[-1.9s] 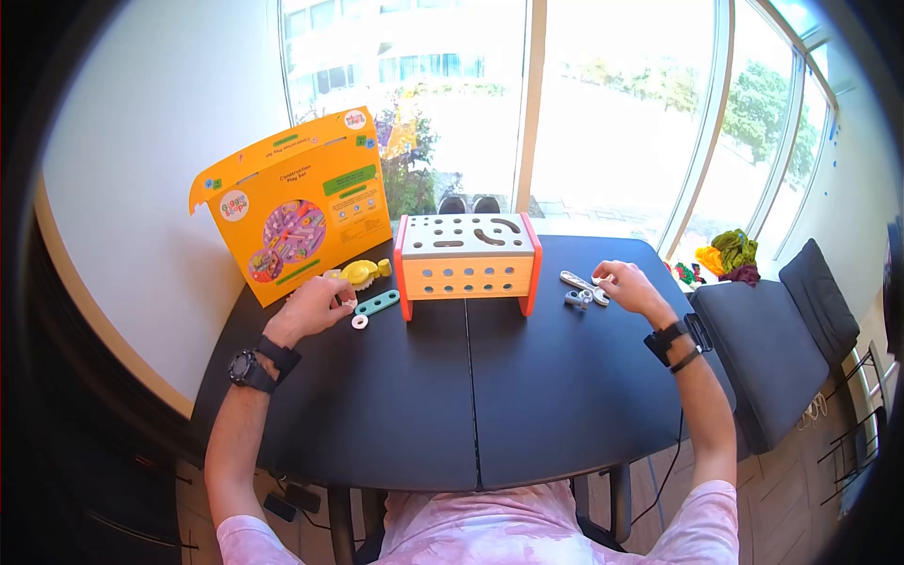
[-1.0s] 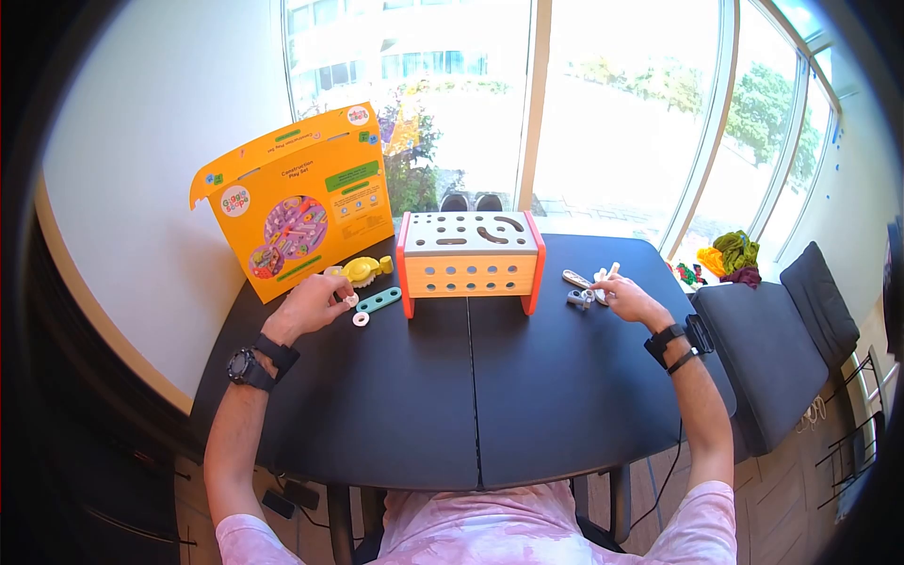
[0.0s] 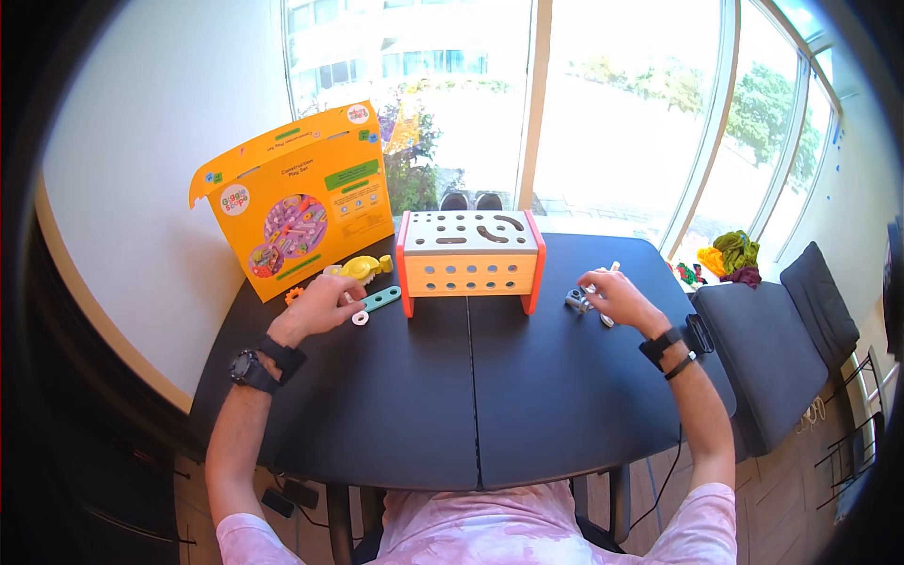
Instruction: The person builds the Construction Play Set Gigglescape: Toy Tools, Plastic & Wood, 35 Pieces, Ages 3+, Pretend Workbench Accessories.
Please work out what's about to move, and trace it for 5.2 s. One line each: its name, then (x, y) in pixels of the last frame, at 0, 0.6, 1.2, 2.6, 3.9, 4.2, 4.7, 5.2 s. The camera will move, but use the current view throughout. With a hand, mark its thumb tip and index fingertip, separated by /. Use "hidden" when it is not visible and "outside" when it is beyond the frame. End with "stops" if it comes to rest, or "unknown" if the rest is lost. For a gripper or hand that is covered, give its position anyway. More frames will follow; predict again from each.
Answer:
wooden toy workbench with red ends: (470, 260) (478, 254) (491, 284) (501, 275) stops
white toy wrench: (602, 315) (616, 311) hidden (606, 318) (558, 338) (516, 326) (477, 345) (475, 346)
white toy nut: (360, 318) (360, 318) (360, 318) (360, 318) (366, 311) (418, 328) (451, 353) (450, 349)
left hand: (361, 308)/(360, 296) (412, 298)/(409, 270) (424, 256)/(412, 270) (385, 286)/(389, 283) (371, 322)/(364, 315) (409, 334)/(431, 319) (436, 359)/(460, 343) (437, 352)/(464, 325)
right hand: (591, 297)/(581, 285) (543, 286)/(547, 273) (559, 259)/(564, 267) (604, 309)/(603, 300) (563, 345)/(561, 335) (534, 333)/(529, 319) (501, 350)/(493, 333) (497, 357)/(486, 336)

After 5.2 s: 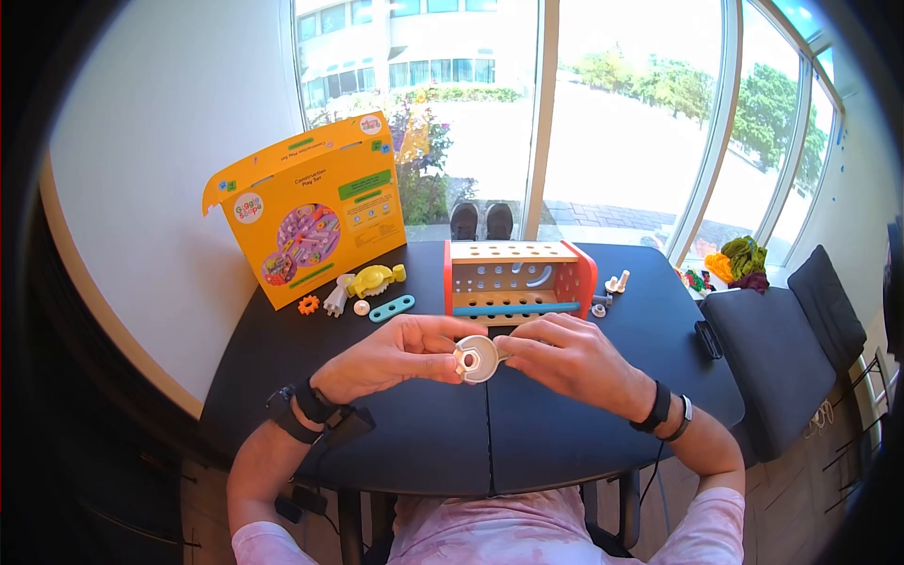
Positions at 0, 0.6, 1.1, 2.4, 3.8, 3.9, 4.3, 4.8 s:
white toy wrench: (493, 356) (485, 365) (473, 385) (472, 318) (473, 322) (473, 321) (472, 314) (472, 310)
white toy bolt: (362, 307) (362, 307) (362, 307) (380, 287) (445, 291) stops
left hand: (456, 362)/(482, 335) (446, 351)/(460, 334) (451, 331)/(442, 339) (379, 288)/(373, 282) (441, 290)/(442, 287) (442, 290)/(442, 287) (447, 290)/(447, 287) (447, 293)/(451, 286)
right hand: (514, 367)/(504, 346) (520, 389)/(491, 353) (495, 408)/(472, 381) (473, 333)/(465, 325) (472, 329)/(464, 321) stops

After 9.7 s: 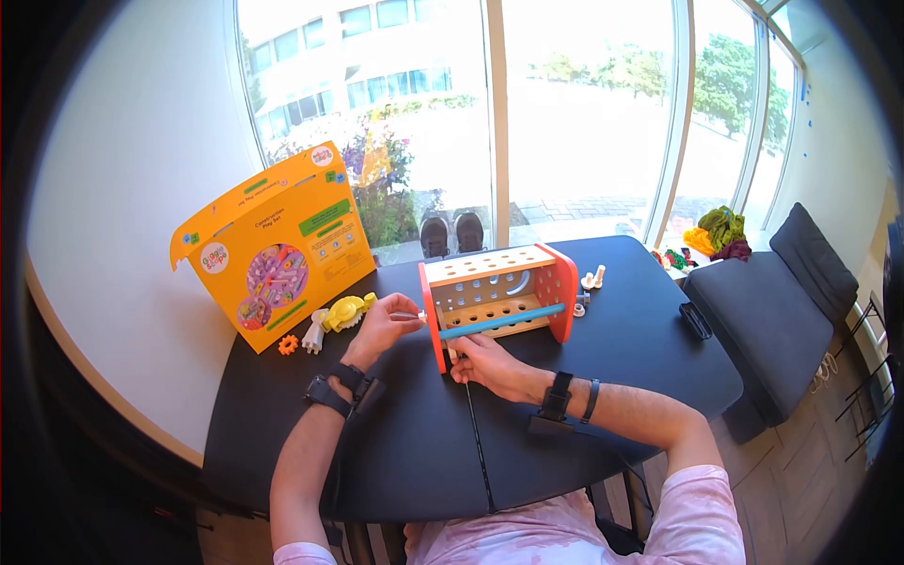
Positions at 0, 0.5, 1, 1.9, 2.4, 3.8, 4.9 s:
wooden toy workbench with red ends: (497, 299) (497, 299) (497, 299) (497, 299) (497, 299) (473, 304) (474, 305)
white toy wrench: (449, 339) (448, 339) (448, 341) (446, 341) (446, 342) (453, 400) (412, 329)
left hand: (420, 319)/(419, 308) (422, 319)/(417, 307) (422, 320)/(415, 300) (423, 321)/(417, 305) (423, 319)/(416, 307) (400, 316)/(391, 304) (419, 356)/(430, 342)
right hand: (451, 342)/(446, 350) (451, 342)/(444, 350) (449, 344)/(445, 353) (448, 344)/(445, 354) (448, 345)/(444, 353) (485, 405)/(453, 399) (581, 326)/(577, 323)

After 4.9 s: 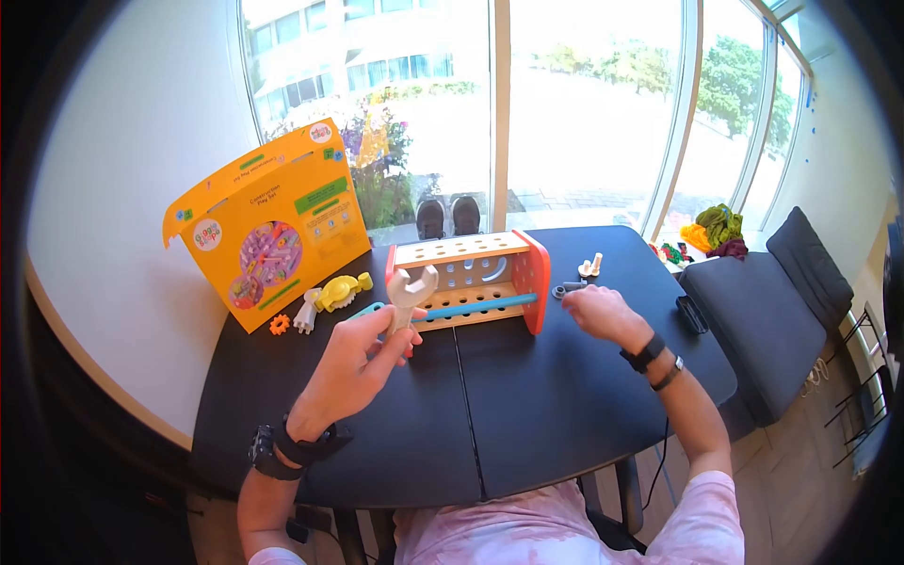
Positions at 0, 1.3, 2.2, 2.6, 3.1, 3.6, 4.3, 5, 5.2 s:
white toy wrench: (404, 307) (431, 344) (449, 351) (464, 370) (487, 369) (476, 329) (467, 314) (474, 299) (483, 294)
gray toy nut: (559, 292) (572, 280) (473, 347) (478, 352) (487, 325) (472, 293) (465, 285) (471, 273) (479, 270)
gray toy bolt: (576, 285) (576, 285) (576, 285) (576, 285) (576, 285) (577, 285) (577, 284) (541, 204) (496, 210)
left hand: (410, 335)/(421, 321) (408, 363)/(420, 322) (423, 371)/(437, 323) (456, 403)/(471, 363) (487, 380)/(506, 373) (477, 335)/(493, 334) (466, 317)/(481, 319) (478, 306)/(487, 307) (484, 299)/(494, 305)
right hand: (575, 312)/(571, 310) (571, 287)/(573, 276) (490, 346)/(479, 332) (489, 355)/(479, 339) (496, 313)/(493, 318) (542, 258)/(532, 235) (587, 276)/(584, 272) (553, 203)/(552, 198) (506, 205)/(503, 200)

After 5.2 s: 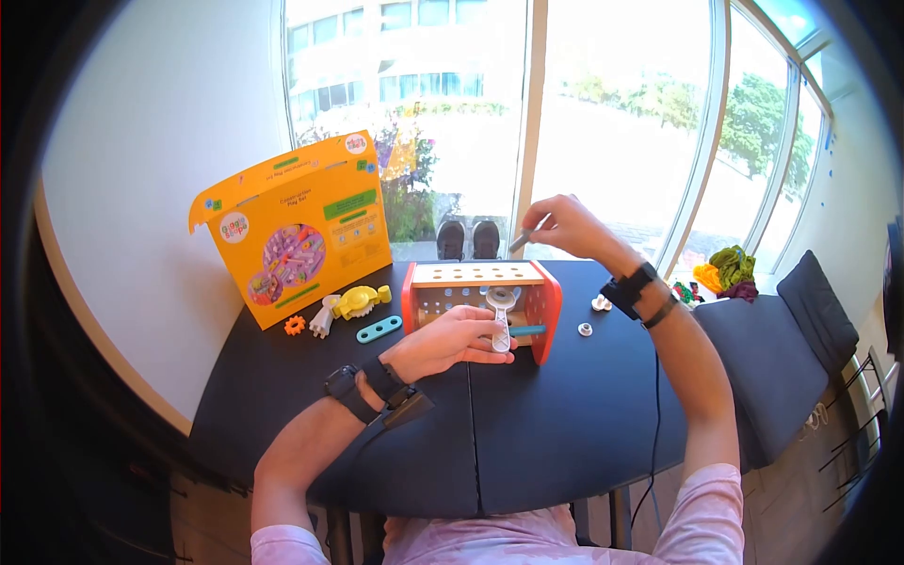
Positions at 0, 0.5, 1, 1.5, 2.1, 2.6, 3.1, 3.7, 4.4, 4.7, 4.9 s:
gray toy bolt: (521, 240) (498, 258) (496, 262) (496, 267) stops
left hand: (503, 324)/(511, 330) (502, 318)/(508, 324) (498, 309)/(504, 314) stops
right hand: (531, 235)/(528, 230) (500, 247)/(493, 244) (499, 255)/(489, 250) (499, 265)/(488, 259) (491, 266)/(504, 259) (484, 260)/(505, 261) stops

